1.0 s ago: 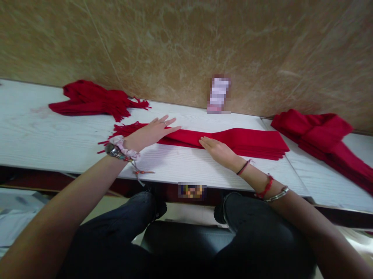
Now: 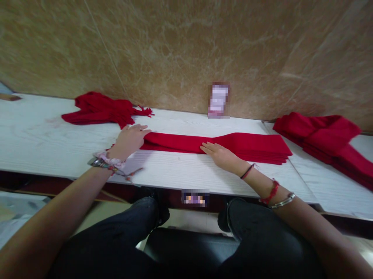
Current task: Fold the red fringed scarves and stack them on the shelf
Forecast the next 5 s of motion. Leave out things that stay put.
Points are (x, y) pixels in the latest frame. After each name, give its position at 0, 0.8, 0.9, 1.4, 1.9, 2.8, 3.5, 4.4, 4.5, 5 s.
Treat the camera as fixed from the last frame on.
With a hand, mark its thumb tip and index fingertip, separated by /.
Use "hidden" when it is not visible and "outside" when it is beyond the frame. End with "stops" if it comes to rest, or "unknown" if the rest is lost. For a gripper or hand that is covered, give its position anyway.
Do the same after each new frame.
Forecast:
red fringed scarf: (196, 144) (195, 144) (195, 145) (206, 145) (194, 144) (195, 144) (194, 144) (195, 144) (193, 144) (199, 142)
left hand: (142, 137)/(152, 131) (174, 145)/(179, 136) (176, 148)/(181, 139) (177, 145)/(179, 136) (161, 143)/(160, 134) (169, 143)/(170, 134) (170, 145)/(172, 136) (159, 141)/(158, 133) (160, 140)/(158, 133) (191, 140)/(193, 137)
right hand: (212, 153)/(200, 149) (212, 153)/(199, 148) (212, 154)/(199, 149) (183, 146)/(183, 135) (197, 147)/(198, 137) (199, 147)/(201, 137) (198, 152)/(203, 140) (200, 152)/(211, 139) (196, 152)/(204, 138) (195, 153)/(195, 152)

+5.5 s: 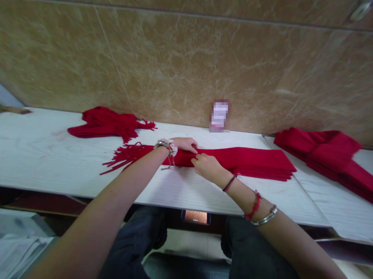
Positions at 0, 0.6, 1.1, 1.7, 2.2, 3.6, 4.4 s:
red fringed scarf: (205, 154) (211, 157) (214, 158) (250, 152) (259, 159) stops
left hand: (196, 153)/(195, 153) (192, 152)/(190, 153) (195, 146)/(194, 147) (262, 115)/(263, 116) (253, 166)/(253, 143) (242, 163)/(251, 150) (247, 157)/(251, 154)
right hand: (196, 164)/(194, 165) (193, 161)/(192, 162) (192, 159)/(191, 160) (275, 137)/(261, 131) (285, 159)/(271, 152) (294, 162)/(277, 157) (281, 162)/(271, 155)

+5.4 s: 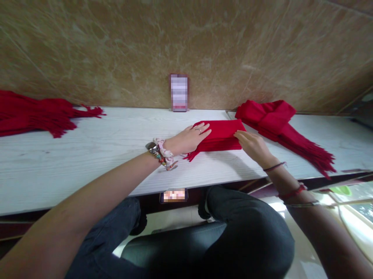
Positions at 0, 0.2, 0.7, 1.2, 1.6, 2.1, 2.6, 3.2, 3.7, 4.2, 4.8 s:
red fringed scarf: (214, 136) (215, 135) (217, 136) (220, 139) (216, 140) (181, 141) (160, 138) (163, 137) (156, 134) stops
left hand: (195, 138)/(210, 131) (197, 133)/(212, 126) (211, 135)/(218, 126) (218, 136)/(215, 125) (217, 139)/(214, 127) (178, 140)/(178, 128) (156, 134)/(158, 124) (160, 152)/(170, 128) (155, 133)/(162, 113) (152, 126)/(153, 108) (146, 136)/(158, 112)
right hand: (239, 137)/(231, 136) (242, 132)/(234, 131) (240, 122)/(233, 121) (235, 131)/(231, 125) (225, 129)/(221, 124) (190, 136)/(186, 128) (167, 132)/(166, 124) (188, 117)/(184, 111) (191, 127)/(189, 122) (178, 142)/(181, 141) (182, 137)/(180, 136)

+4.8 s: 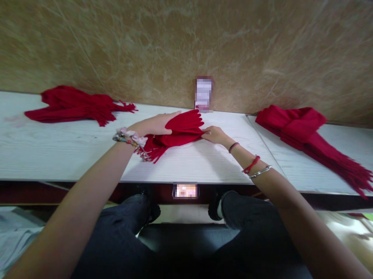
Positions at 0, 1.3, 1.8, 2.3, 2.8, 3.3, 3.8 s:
red fringed scarf: (177, 130) (182, 131) (182, 131) (180, 133) (179, 133) (183, 136) (184, 136)
left hand: (172, 131)/(184, 110) (172, 141)/(177, 123) (170, 133)/(178, 120) (158, 137)/(171, 127) (161, 138)/(166, 127) (191, 144)/(193, 126) (187, 145)/(193, 126)
right hand: (202, 135)/(200, 135) (221, 131)/(217, 131) (226, 132)/(222, 134) (216, 134)/(213, 128) unknown

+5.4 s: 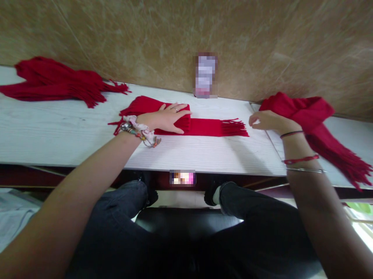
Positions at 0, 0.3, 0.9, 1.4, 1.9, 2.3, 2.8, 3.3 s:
right hand: (253, 125)/(251, 127) (223, 128)/(218, 129) (245, 124)/(242, 127) (231, 131)/(229, 134) (230, 131)/(228, 133) (241, 134)/(241, 138) (227, 129)/(230, 136) (248, 132)/(250, 137)

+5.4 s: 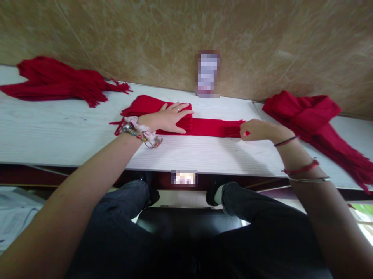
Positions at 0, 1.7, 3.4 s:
red fringed scarf: (184, 122) (171, 123) (168, 122)
left hand: (185, 133)/(193, 113) (143, 106)/(139, 104) unknown
right hand: (246, 137)/(246, 142) (155, 117)/(157, 107) (147, 106)/(147, 97)

